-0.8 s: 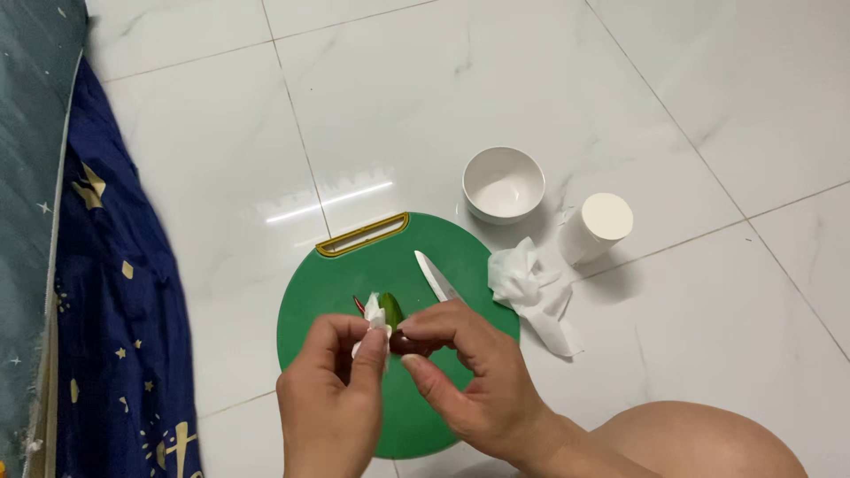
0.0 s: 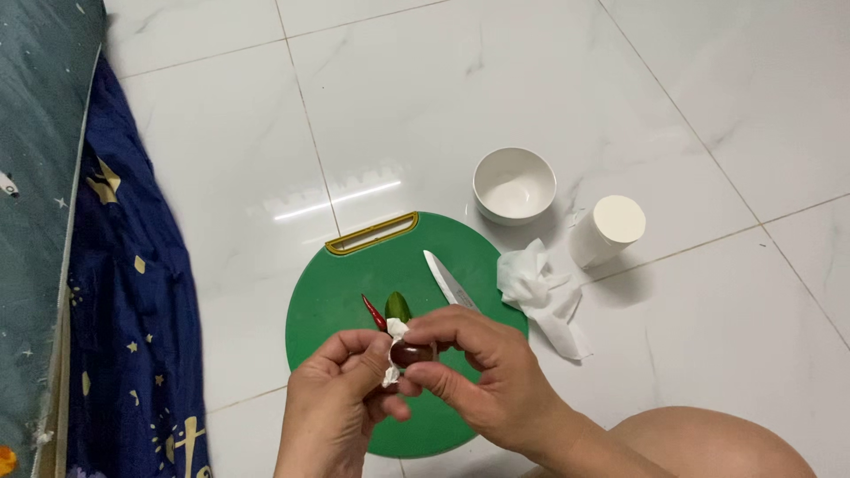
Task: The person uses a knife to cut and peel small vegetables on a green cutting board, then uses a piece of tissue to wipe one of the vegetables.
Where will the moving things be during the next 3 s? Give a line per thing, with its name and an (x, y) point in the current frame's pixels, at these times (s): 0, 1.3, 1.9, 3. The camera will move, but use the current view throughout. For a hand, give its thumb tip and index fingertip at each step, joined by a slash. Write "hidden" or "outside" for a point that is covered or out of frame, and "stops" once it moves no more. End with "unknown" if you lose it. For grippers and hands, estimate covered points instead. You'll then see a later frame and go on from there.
small crumpled white tissue: (394, 340) (445, 343) (439, 340) (451, 328)
dark red cherry tomato: (412, 353) (410, 356) (412, 359) (398, 338)
left hand: (389, 342)/(386, 346) (396, 368)/(422, 337) (407, 369)/(422, 326) (397, 347)/(405, 313)
right hand: (415, 368)/(408, 342) (431, 349)/(414, 324) (425, 343)/(402, 325) (431, 329)/(424, 325)

